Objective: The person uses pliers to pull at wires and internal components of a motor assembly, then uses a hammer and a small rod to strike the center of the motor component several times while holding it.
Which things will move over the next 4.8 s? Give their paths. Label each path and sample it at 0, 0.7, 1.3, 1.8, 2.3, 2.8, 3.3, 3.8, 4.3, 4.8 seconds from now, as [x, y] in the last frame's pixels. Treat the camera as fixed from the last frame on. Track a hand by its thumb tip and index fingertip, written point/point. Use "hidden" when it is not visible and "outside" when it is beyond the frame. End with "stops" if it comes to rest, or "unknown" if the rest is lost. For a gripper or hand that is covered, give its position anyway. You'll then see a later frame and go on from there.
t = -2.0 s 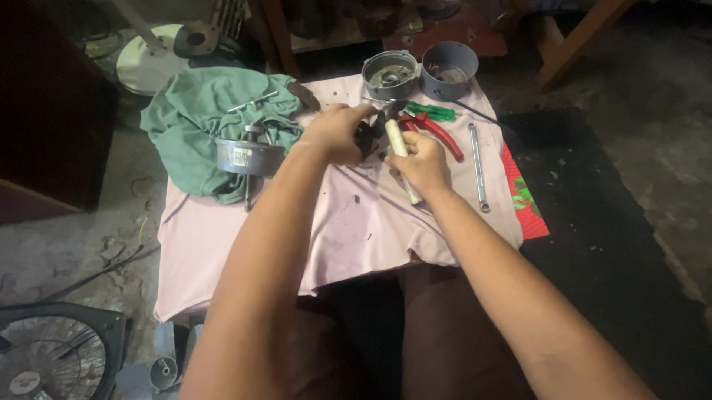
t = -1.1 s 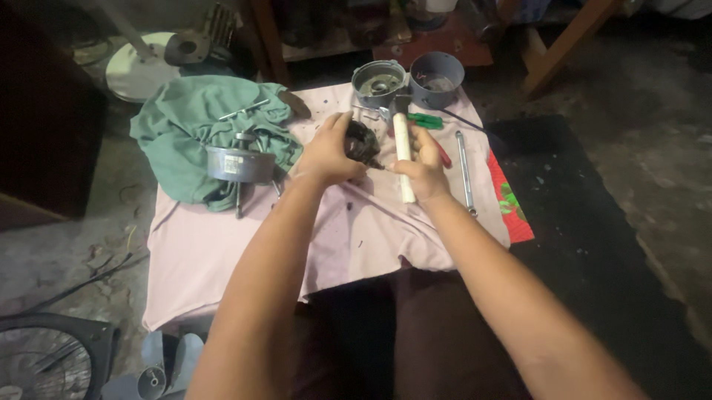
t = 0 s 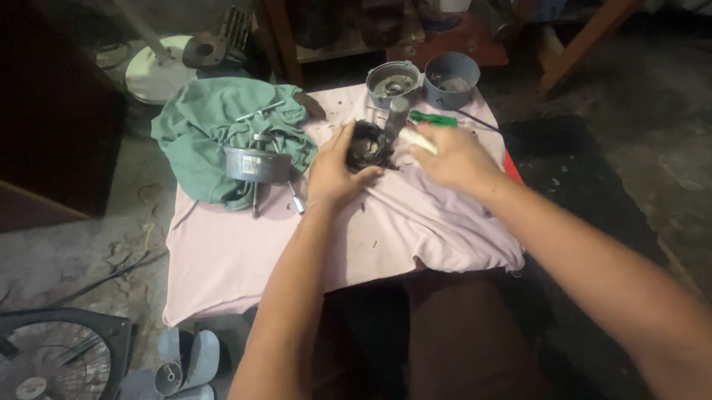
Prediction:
hammer with pale handle: [416, 138] [422, 109] [409, 144] [413, 135] [427, 116] [437, 106] [423, 145] [430, 146] stops
left hand: [381, 175]/[350, 118] [382, 174]/[351, 119] [380, 175]/[350, 120] [381, 175]/[348, 120] [379, 174]/[346, 120] [379, 173]/[347, 120] [375, 172]/[359, 138] [379, 145]/[368, 143] [375, 142]/[372, 143] [376, 148]/[372, 141]
right hand: [413, 148]/[415, 124] [415, 124]/[414, 98] [410, 148]/[413, 127] [412, 144]/[417, 126] [418, 132]/[422, 115] [428, 119]/[431, 117] [404, 146]/[408, 144] [411, 150]/[415, 145] stops

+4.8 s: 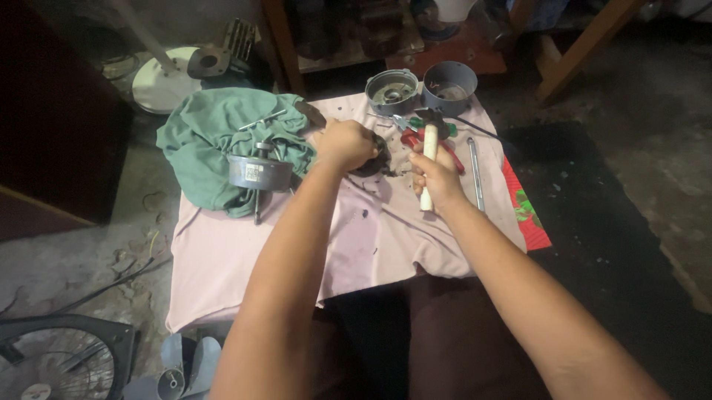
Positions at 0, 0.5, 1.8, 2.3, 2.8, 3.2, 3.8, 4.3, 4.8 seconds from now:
hammer with pale handle: [429, 152] [430, 152] [433, 152] [432, 153] [430, 154] [401, 160] [433, 99] [427, 79] [422, 68]
black ring-shaped motor stator: [367, 154] hidden [365, 152] [365, 146] [363, 145] stops
left hand: [375, 154]/[371, 147] [380, 148]/[379, 150] [328, 119]/[322, 93] [361, 162]/[366, 152] [372, 167]/[362, 144] [364, 171]/[359, 144] stops
right hand: [412, 157]/[417, 151] [413, 156]/[418, 150] [416, 153]/[421, 148] [417, 155]/[421, 149] [415, 153]/[416, 150] [392, 163]/[387, 153] [438, 94]/[418, 112] [430, 80]/[416, 102] [423, 78]/[408, 97]

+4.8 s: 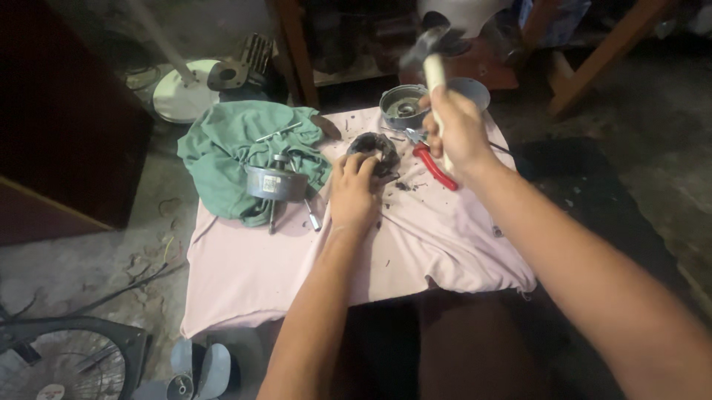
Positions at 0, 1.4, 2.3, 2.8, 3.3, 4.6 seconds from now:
hammer with pale handle: [437, 84] [437, 104] [426, 99] [430, 77] [441, 113] [400, 135]
right hand: [438, 94]/[422, 112] [450, 116]/[440, 138] [435, 114]/[430, 136] [435, 83]/[427, 106] [443, 124]/[438, 146] [403, 142]/[405, 145]

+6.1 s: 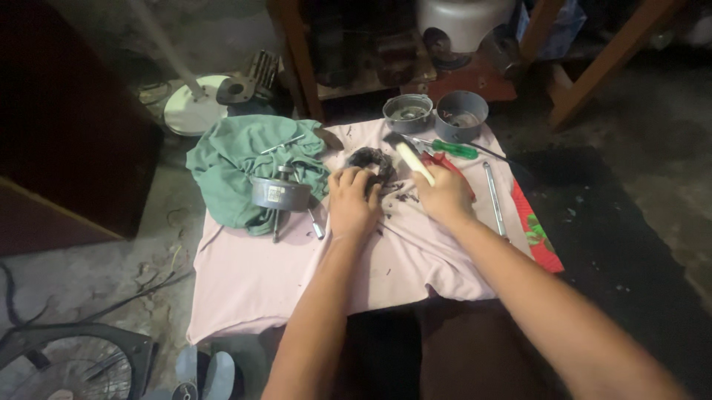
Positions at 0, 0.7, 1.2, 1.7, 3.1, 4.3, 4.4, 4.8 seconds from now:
hammer with pale handle: [416, 164] [431, 159] [428, 164] stops
left hand: [377, 188]/[371, 173] [387, 175]/[386, 156] [382, 163]/[371, 156] [386, 161]/[381, 161] [372, 157]/[372, 148] [351, 126]/[351, 127] [345, 124]/[346, 126] [353, 171]/[353, 172]
right hand: [414, 173]/[418, 171] [445, 158]/[446, 158] [445, 156]/[448, 160] [447, 157]/[449, 162] [448, 154]/[448, 158] stops

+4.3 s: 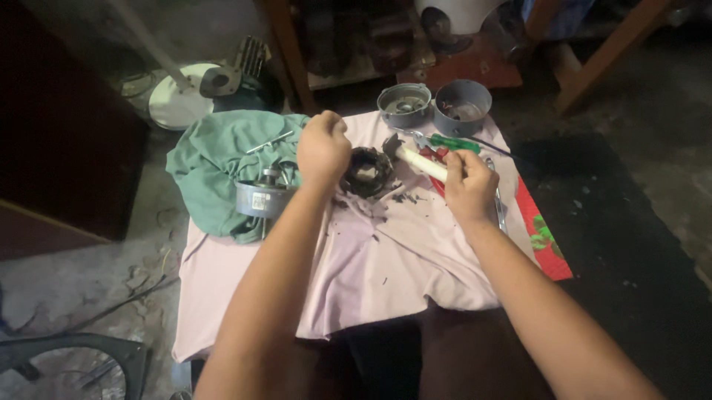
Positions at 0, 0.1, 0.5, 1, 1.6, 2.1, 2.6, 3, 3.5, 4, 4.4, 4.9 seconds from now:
hammer with pale handle: [424, 164] [424, 166] [424, 165] [423, 166] [424, 167] [424, 166] [425, 166] [433, 161] [411, 168] [417, 177] [397, 153] [304, 118]
left hand: [342, 125]/[343, 125] [335, 122]/[336, 124] [346, 172]/[346, 172] [349, 167]/[352, 157] [350, 148]/[347, 150] [332, 112]/[336, 119] [339, 162]/[340, 134] [383, 180]/[374, 166] [379, 186]/[372, 174] [411, 180]/[419, 159] [396, 174]/[400, 155] [310, 114]/[315, 106]
right hand: [451, 154]/[449, 155] [450, 155]/[448, 156] [451, 155]/[450, 156] [450, 155]/[449, 157] [449, 155]/[448, 158] [450, 154]/[448, 157] [453, 155]/[451, 158] [452, 154]/[461, 157] [419, 185]/[424, 176] [435, 173]/[440, 161] [433, 167]/[442, 163] [436, 166]/[442, 166]

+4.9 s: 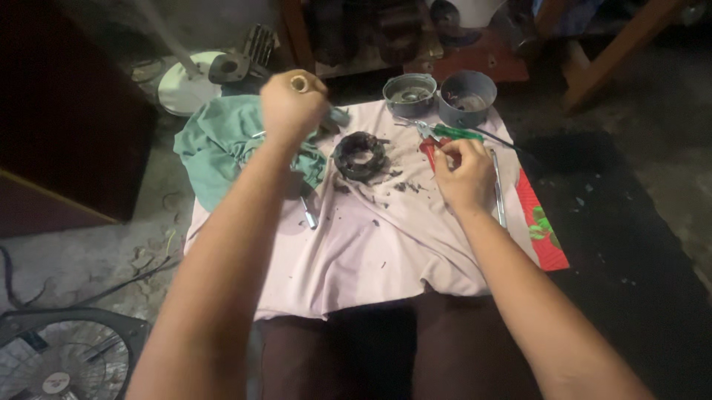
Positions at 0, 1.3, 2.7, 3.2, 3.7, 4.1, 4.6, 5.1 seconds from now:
hammer with pale handle: [309, 100] [274, 118] stops
black ring-shaped motor stator: [359, 156] [370, 151] [392, 157] [389, 158] [388, 160] stops
red-handled pliers: [433, 148] [433, 148] [436, 151] [447, 136] [471, 139] [465, 147] [443, 150] [433, 148]
left hand: [315, 97]/[321, 89] [384, 160]/[372, 162] [383, 197]/[363, 155] [395, 187]/[395, 163] [390, 186]/[392, 162] [396, 190]/[392, 165] [392, 188]/[392, 161] [389, 187]/[388, 160]
right hand: [438, 154]/[444, 153] [433, 160]/[442, 157] [433, 171]/[447, 157] [452, 150]/[459, 150] [454, 153]/[471, 142] [449, 167]/[467, 141] [451, 172]/[447, 150] [460, 163]/[453, 145]

